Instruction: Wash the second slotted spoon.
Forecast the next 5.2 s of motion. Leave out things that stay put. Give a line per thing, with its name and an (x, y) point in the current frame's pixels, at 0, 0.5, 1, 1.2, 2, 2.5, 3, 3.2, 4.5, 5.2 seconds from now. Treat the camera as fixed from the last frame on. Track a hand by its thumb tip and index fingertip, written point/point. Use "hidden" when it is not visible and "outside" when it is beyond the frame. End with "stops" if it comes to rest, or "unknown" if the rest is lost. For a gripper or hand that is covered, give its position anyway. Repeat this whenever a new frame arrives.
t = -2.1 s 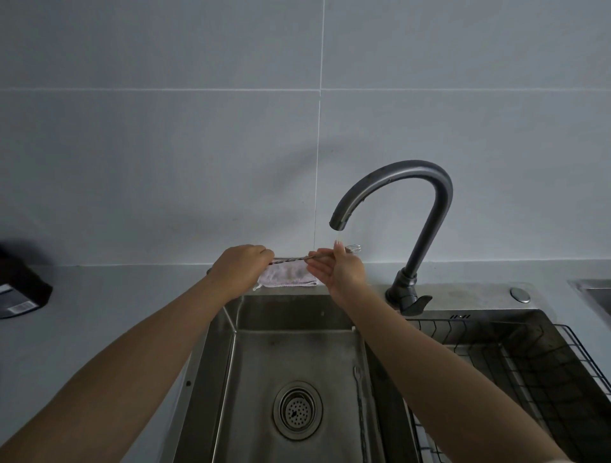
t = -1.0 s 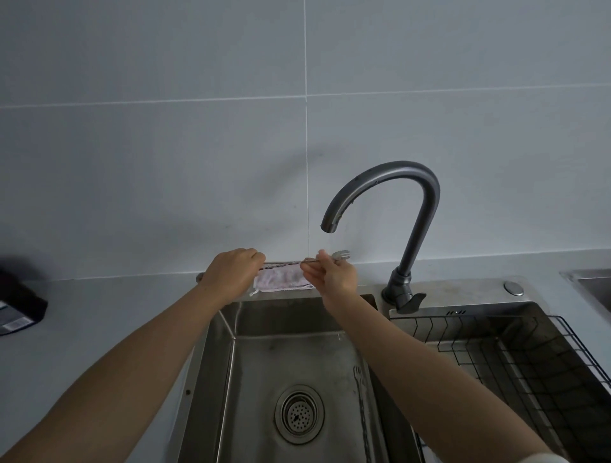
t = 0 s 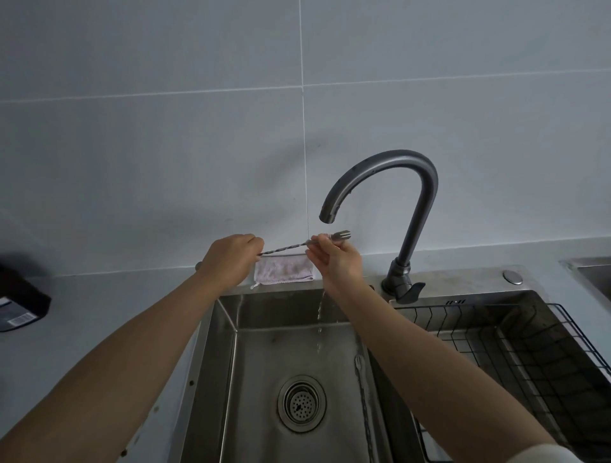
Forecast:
twisted metal bar spoon with fork end: (275, 251) (301, 244) (303, 247) (298, 247) (294, 241) (309, 222) (328, 225) (328, 224) (330, 232) (321, 262)
left hand: (243, 259)/(244, 260) (284, 245)/(280, 242) (281, 252)/(287, 244) (273, 254)/(279, 247) (263, 238)/(265, 242) (325, 245)/(318, 239) (334, 240)/(334, 237) (329, 239)/(332, 241) (328, 258)/(327, 256) (315, 284)/(319, 284)
right hand: (320, 236)/(318, 238) (321, 238)/(323, 238) (314, 238)/(312, 241) (328, 231)/(311, 243) (333, 248)/(333, 249) (334, 256)/(331, 257) (330, 262)/(331, 264) (325, 263)/(328, 268) (325, 234)/(325, 238) (319, 236)/(317, 242)

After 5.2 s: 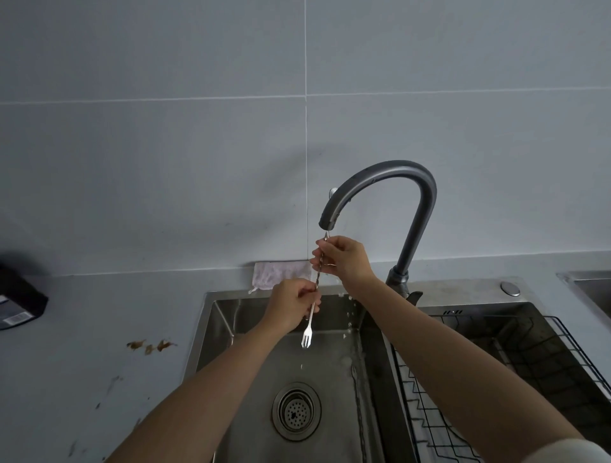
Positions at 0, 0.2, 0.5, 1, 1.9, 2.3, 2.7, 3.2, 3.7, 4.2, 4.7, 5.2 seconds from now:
twisted metal bar spoon with fork end: (320, 268) (318, 275) (310, 285) (282, 282) (268, 276) (263, 276) (264, 276) (267, 272) (269, 270) (267, 270) (278, 271) (291, 266)
left hand: (313, 291)/(317, 290) (312, 302)/(317, 305) (298, 312)/(302, 310) (257, 293)/(263, 296) (236, 285)/(240, 294) (232, 285)/(237, 290) (234, 285)/(239, 288) (241, 279)/(238, 280) (241, 283)/(238, 286) (242, 284)/(241, 288) (257, 284)/(254, 286) (273, 277)/(268, 283)
right hand: (319, 242)/(316, 248) (320, 242)/(317, 245) (319, 253)/(316, 246) (325, 244)/(318, 248) (315, 251)/(319, 248) (318, 246)/(316, 247) (330, 238)/(312, 248) (313, 247)/(317, 244) (317, 235)/(319, 236) (325, 230)/(316, 228) (331, 226)/(315, 237) (319, 235)/(316, 239)

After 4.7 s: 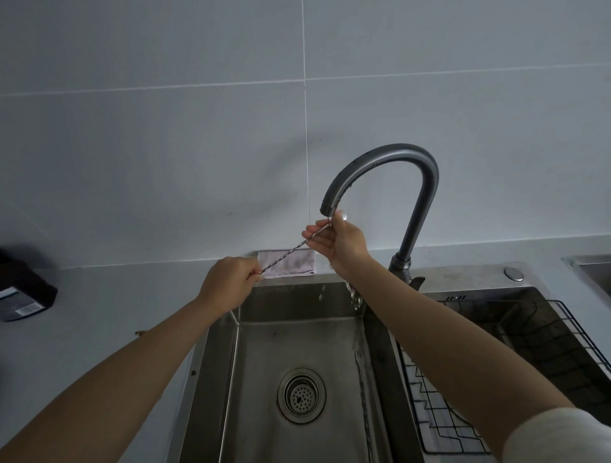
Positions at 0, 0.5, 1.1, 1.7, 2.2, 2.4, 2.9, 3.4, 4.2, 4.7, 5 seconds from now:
twisted metal bar spoon with fork end: (281, 259) (295, 252) (294, 256) (290, 268) (291, 285) (293, 281) (319, 246) (334, 217) (357, 167) (356, 154) (349, 175)
left hand: (260, 271)/(257, 274) (276, 264)/(271, 271) (266, 273)/(266, 286) (269, 284)/(272, 291) (275, 310)/(276, 319) (274, 304)/(278, 309) (306, 270)/(308, 275) (323, 244)/(323, 243) (337, 228)/(336, 223) (332, 229)/(330, 224) (333, 240)/(329, 246)
right hand: (332, 212)/(317, 224) (321, 222)/(317, 226) (335, 207)/(330, 214) (319, 224)/(313, 227) (321, 221)/(312, 232) (323, 217)/(313, 228) (322, 223)/(309, 228) (325, 221)/(323, 217) (351, 184)/(343, 173) (352, 162)/(342, 157) (345, 184)/(332, 174)

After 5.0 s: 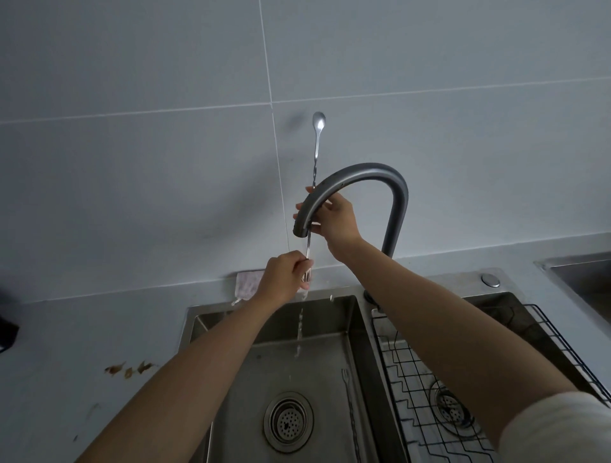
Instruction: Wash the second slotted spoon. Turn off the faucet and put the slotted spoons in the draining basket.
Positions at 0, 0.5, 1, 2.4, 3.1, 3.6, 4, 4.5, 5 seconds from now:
twisted metal bar spoon with fork end: (313, 199) (306, 258) (317, 315) (329, 442) (330, 434) stops
left hand: (309, 259)/(306, 265) (315, 320)/(314, 327) (328, 376)/(328, 383) outside (317, 347)/(302, 314) (326, 193)/(326, 148) (325, 192)/(337, 161) (326, 193)/(336, 161) (315, 293)/(305, 276)
right hand: (317, 203)/(304, 194) (301, 254)/(294, 253) (309, 305)/(304, 307) (332, 422)/(332, 419) (327, 363)/(344, 321) (360, 313)/(384, 274) (363, 324)/(389, 287) (365, 321)/(387, 279) (343, 337)/(350, 303)

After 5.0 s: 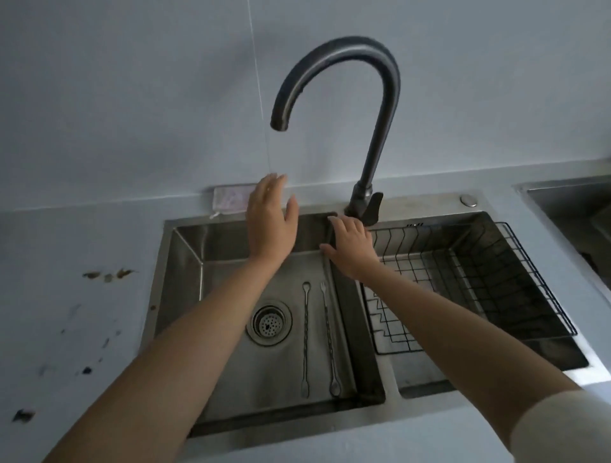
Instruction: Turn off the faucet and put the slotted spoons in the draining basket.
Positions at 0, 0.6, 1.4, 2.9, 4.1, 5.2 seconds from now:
twisted metal bar spoon with fork end: (329, 339) (327, 332) (316, 315) (445, 321) (443, 327) (443, 327)
left hand: (294, 193)/(285, 177) (327, 341)/(327, 346) (310, 331)/(308, 339) (423, 318)/(425, 319) (304, 291)/(311, 289) (296, 303)/(300, 301)
right hand: (322, 243)/(331, 212) (328, 313)/(326, 310) (322, 303)/(316, 298) (472, 313)/(462, 313) (320, 315)/(318, 318) (306, 330)/(307, 330)

